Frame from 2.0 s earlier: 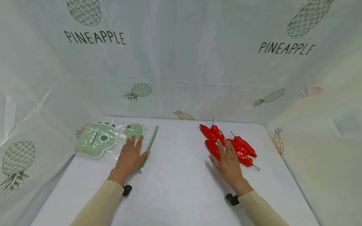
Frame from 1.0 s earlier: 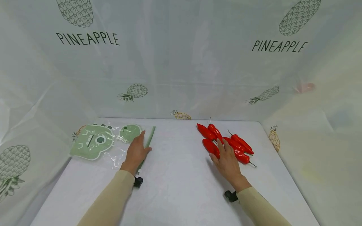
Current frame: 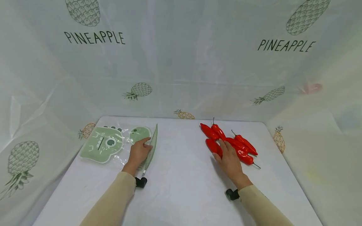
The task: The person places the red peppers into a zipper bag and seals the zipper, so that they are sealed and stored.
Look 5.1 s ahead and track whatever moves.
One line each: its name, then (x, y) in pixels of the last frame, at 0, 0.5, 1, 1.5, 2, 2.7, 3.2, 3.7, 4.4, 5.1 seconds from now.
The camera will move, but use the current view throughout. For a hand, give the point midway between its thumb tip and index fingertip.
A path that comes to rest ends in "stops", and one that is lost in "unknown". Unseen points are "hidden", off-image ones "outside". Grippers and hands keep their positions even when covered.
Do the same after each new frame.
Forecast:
clear zipper bag with green dinosaur print: (120, 145) (131, 149) (138, 150) (142, 151) stops
red pepper: (214, 148) (214, 148) (214, 148) (214, 148) (214, 148) (214, 148) (213, 147) (213, 147) (213, 146) (203, 148)
left hand: (149, 143) (162, 146) (168, 150) (169, 150) (169, 149) (169, 149) (167, 148) (168, 149) stops
right hand: (219, 150) (218, 150) (218, 150) (218, 150) (218, 150) (218, 149) (217, 147) (216, 148) (215, 143) (205, 143)

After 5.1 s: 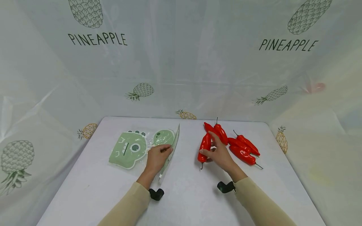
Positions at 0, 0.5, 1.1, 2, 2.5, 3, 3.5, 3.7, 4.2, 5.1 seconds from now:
clear zipper bag with green dinosaur print: (144, 149) (145, 149) (148, 150) (148, 153) (150, 153) (154, 151) (156, 151) (157, 153) (160, 154) (160, 156)
red pepper: (205, 148) (192, 149) (177, 151) (183, 149) (185, 156) (187, 149) (186, 147) (188, 148) (184, 152) (183, 152)
left hand: (172, 149) (174, 149) (175, 150) (178, 155) (179, 150) (181, 152) (181, 151) (181, 153) (170, 143) (178, 150)
right hand: (206, 143) (192, 143) (177, 145) (185, 142) (183, 152) (189, 141) (189, 141) (192, 142) (185, 149) (182, 146)

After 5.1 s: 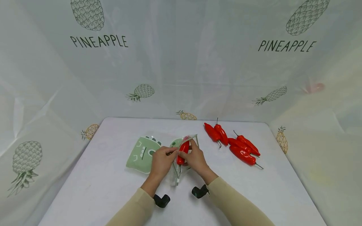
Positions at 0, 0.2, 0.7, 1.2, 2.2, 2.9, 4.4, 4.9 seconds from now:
clear zipper bag with green dinosaur print: (160, 156) (159, 157) (158, 155) (155, 155) (155, 150) stops
red pepper: (183, 153) (183, 152) (180, 152) (175, 150) stops
red pepper: (243, 156) (243, 156) (243, 156) (243, 156) (243, 156) (243, 156) (236, 158) (233, 157)
left hand: (178, 151) (178, 151) (173, 146) (171, 145) (170, 143) (169, 143) stops
right hand: (183, 147) (182, 147) (180, 149) (178, 151) (191, 146) (225, 147) (240, 156) (235, 155)

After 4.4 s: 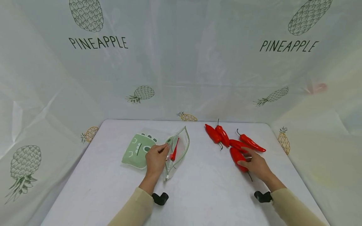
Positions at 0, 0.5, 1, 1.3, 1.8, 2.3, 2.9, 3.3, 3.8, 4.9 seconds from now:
red pepper: (239, 159) (236, 159) (234, 155) (232, 154) (225, 152) (221, 152) (217, 150) (209, 150) (195, 147) (186, 148)
right hand: (242, 158) (238, 156) (236, 152) (234, 150) (227, 148) (223, 147) (220, 146) (211, 145) (197, 143) (187, 144)

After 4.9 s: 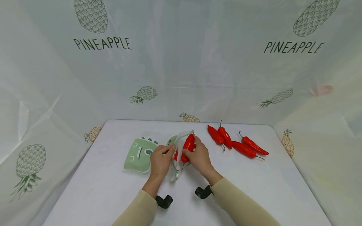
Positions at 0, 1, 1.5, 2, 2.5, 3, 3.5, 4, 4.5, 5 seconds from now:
red pepper: (188, 149) (183, 153) (181, 152) stops
right hand: (189, 145) (184, 151) (183, 154) (187, 151) (196, 148) (207, 145) (219, 144) (228, 143) (247, 141) (250, 147)

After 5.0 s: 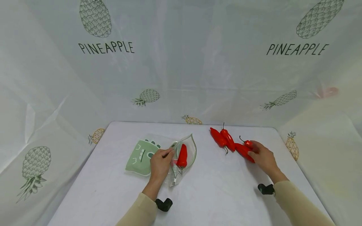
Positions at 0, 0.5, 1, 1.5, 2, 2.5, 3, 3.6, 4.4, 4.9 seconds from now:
red pepper: (245, 153) (243, 154) (242, 155) (242, 153) (235, 153) (229, 153) (220, 155) (201, 157) (191, 155) (190, 160)
left hand: (174, 152) (173, 152) (173, 152) (174, 152) (174, 151) (173, 151) (174, 151) (177, 152) (183, 156) (178, 151)
right hand: (254, 149) (247, 150) (245, 151) (245, 148) (239, 148) (233, 148) (222, 149) (202, 151) (194, 149) (191, 156)

